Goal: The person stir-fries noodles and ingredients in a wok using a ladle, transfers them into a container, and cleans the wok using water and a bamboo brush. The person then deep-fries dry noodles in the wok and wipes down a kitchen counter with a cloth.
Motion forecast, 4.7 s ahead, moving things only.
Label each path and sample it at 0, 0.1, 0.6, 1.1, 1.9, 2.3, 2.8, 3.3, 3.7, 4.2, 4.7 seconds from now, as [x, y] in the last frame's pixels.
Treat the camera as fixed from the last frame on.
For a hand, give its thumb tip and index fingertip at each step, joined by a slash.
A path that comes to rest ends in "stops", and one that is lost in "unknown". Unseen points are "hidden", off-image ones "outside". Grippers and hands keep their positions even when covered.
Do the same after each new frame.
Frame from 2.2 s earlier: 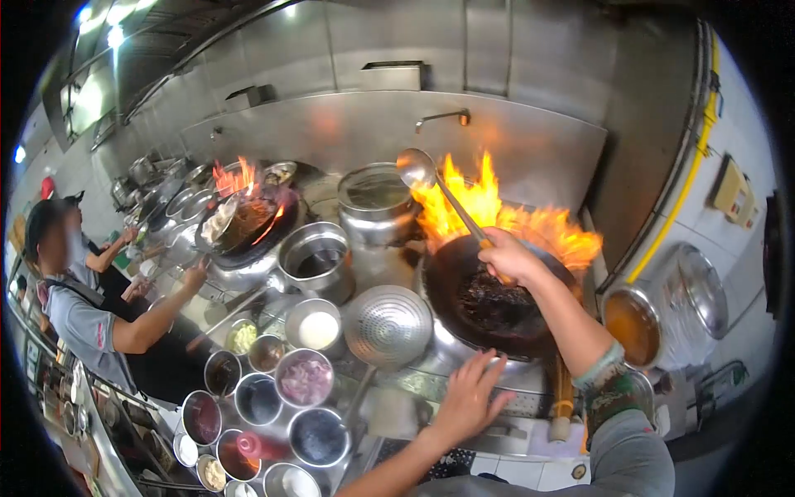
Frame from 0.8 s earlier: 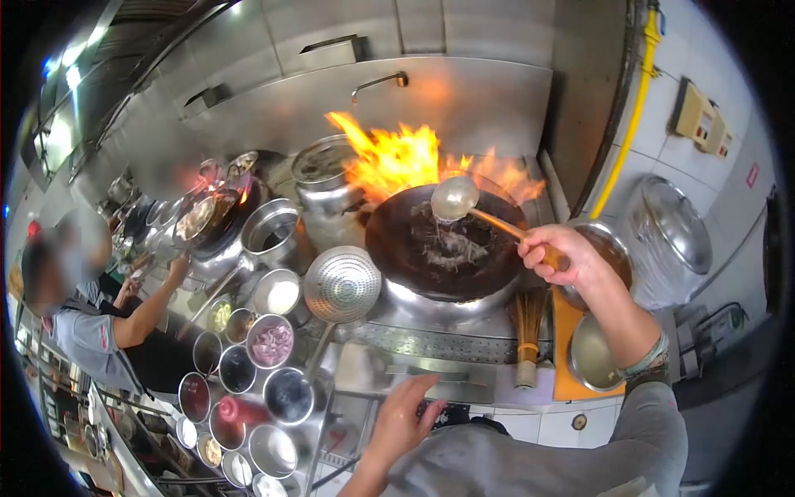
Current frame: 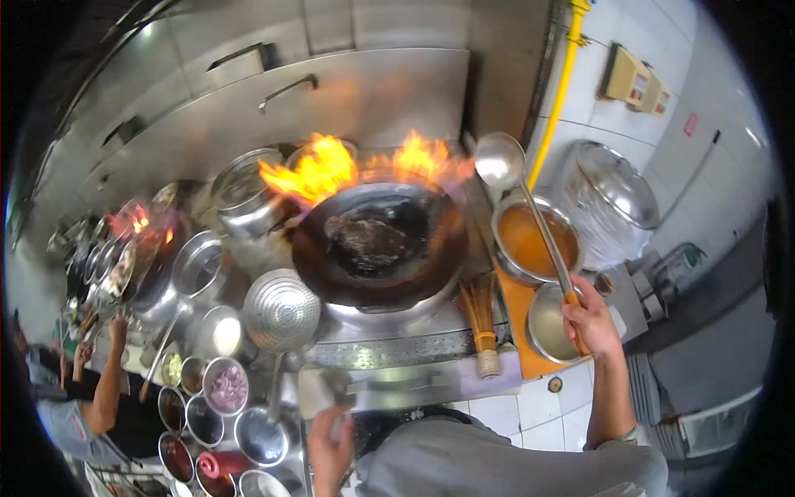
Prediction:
long-handled steel ladle: [530, 209] [558, 233] [564, 262] [476, 246] [273, 187] [322, 181] [397, 181] [318, 168] [266, 162] [430, 131] [538, 206]
left hand: [352, 424]/[348, 411] [352, 420]/[349, 407] [376, 397]/[375, 386] [361, 398]/[357, 386] [297, 427]/[290, 417] [316, 421]/[309, 411] [341, 423]/[332, 411] [291, 439]/[284, 431] [275, 432]/[271, 424] [307, 432]/[302, 425] [380, 405]/[376, 391]
right hand: [564, 308]/[564, 278] [576, 322]/[579, 292] [581, 332]/[584, 313] [524, 332]/[519, 300] [267, 212]/[268, 209] [341, 187]/[325, 199] [446, 241]/[429, 217] [269, 209]/[269, 204] [265, 151]/[268, 153] [422, 143]/[427, 146] [590, 263]/[581, 232]

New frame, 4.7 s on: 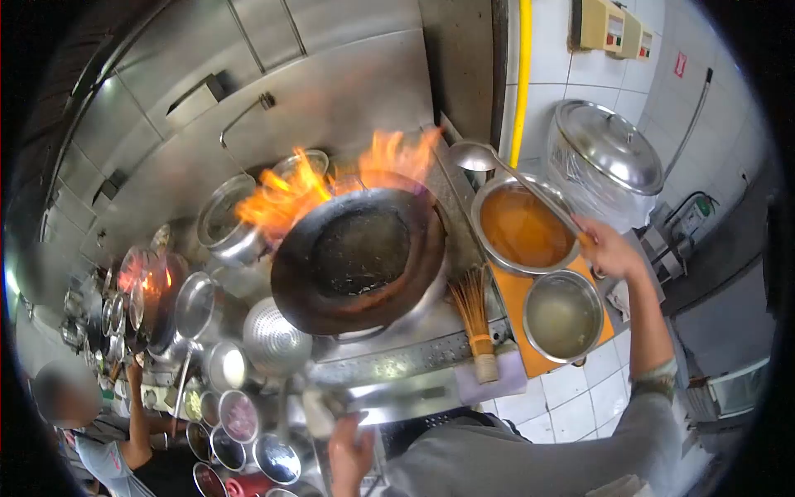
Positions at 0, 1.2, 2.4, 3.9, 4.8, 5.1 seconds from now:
long-handled steel ladle: [525, 185] [534, 209] stops
bamboo wok brush: [476, 326] [468, 347] [483, 325] [480, 332] stops
left hand: [369, 430]/[363, 417] [363, 416]/[357, 417] [333, 406]/[327, 404] [375, 370]/[344, 349] unknown
right hand: [586, 250]/[573, 215] [505, 372]/[493, 344] [493, 326]/[502, 317] [421, 429]/[406, 403] outside outside

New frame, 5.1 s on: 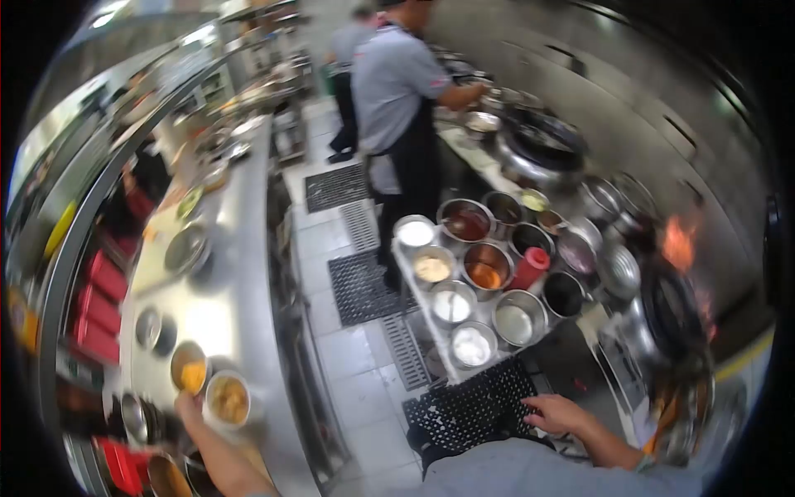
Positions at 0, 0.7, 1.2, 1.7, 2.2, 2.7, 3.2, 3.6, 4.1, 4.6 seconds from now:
steel mixing bowl: [189, 368] [599, 294] [716, 286] [698, 265] [664, 269] [602, 305] [410, 447] [260, 462] [152, 427] [114, 408]
bundle of yellow noodles: [191, 375] [529, 295] [682, 291] [697, 282] [687, 292] [677, 301] hidden hidden hidden hidden
left hand: [187, 387]/[187, 384] [515, 325]/[505, 332] [678, 298]/[671, 302] [668, 267]/[663, 270] [638, 285]/[635, 288] [582, 337]/[577, 341] [393, 466]/[396, 472] [279, 477]/[283, 484] [174, 445]/[177, 447] [182, 440]/[177, 430]
right hand: [528, 419]/[528, 400] [590, 326]/[594, 301] [696, 300]/[697, 295] [705, 287]/[707, 284] [702, 281]/[703, 280] [696, 265]/[698, 262] [570, 372]/[561, 361] [476, 445]/[464, 426] [416, 392]/[406, 377] [369, 396]/[364, 383]

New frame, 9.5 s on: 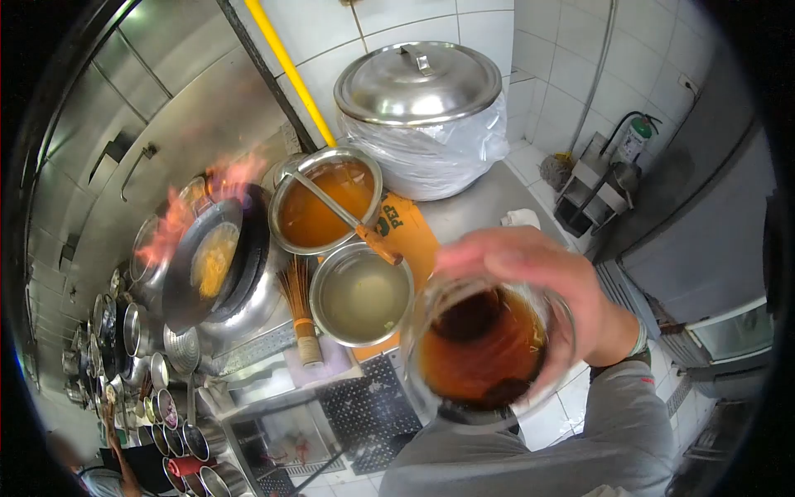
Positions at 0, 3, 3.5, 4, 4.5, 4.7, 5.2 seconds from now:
large black wok: [215, 257] [215, 257] [215, 257] [215, 257] [193, 276] [177, 285] [133, 360]

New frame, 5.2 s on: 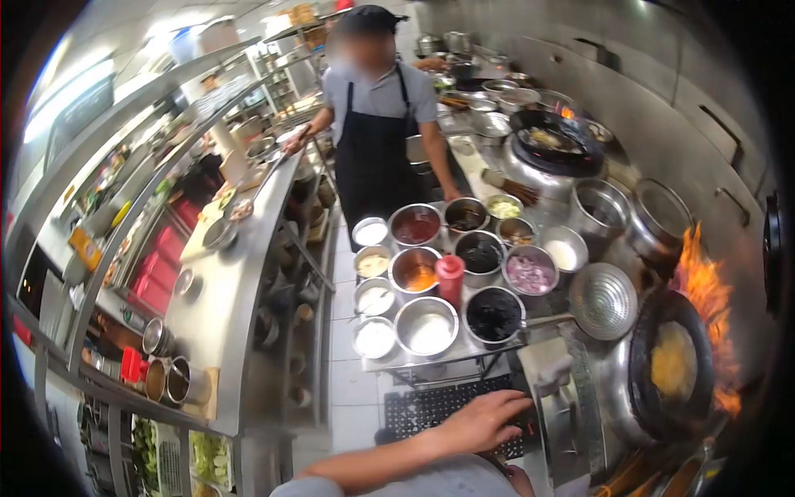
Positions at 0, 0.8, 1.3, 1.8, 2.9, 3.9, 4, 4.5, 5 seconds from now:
left hand: [515, 431]/[528, 400] [55, 339]/[41, 337] [52, 326]/[53, 334] unknown
right hand: [500, 474]/[504, 469] [446, 446]/[451, 443] [430, 434]/[435, 432] unknown

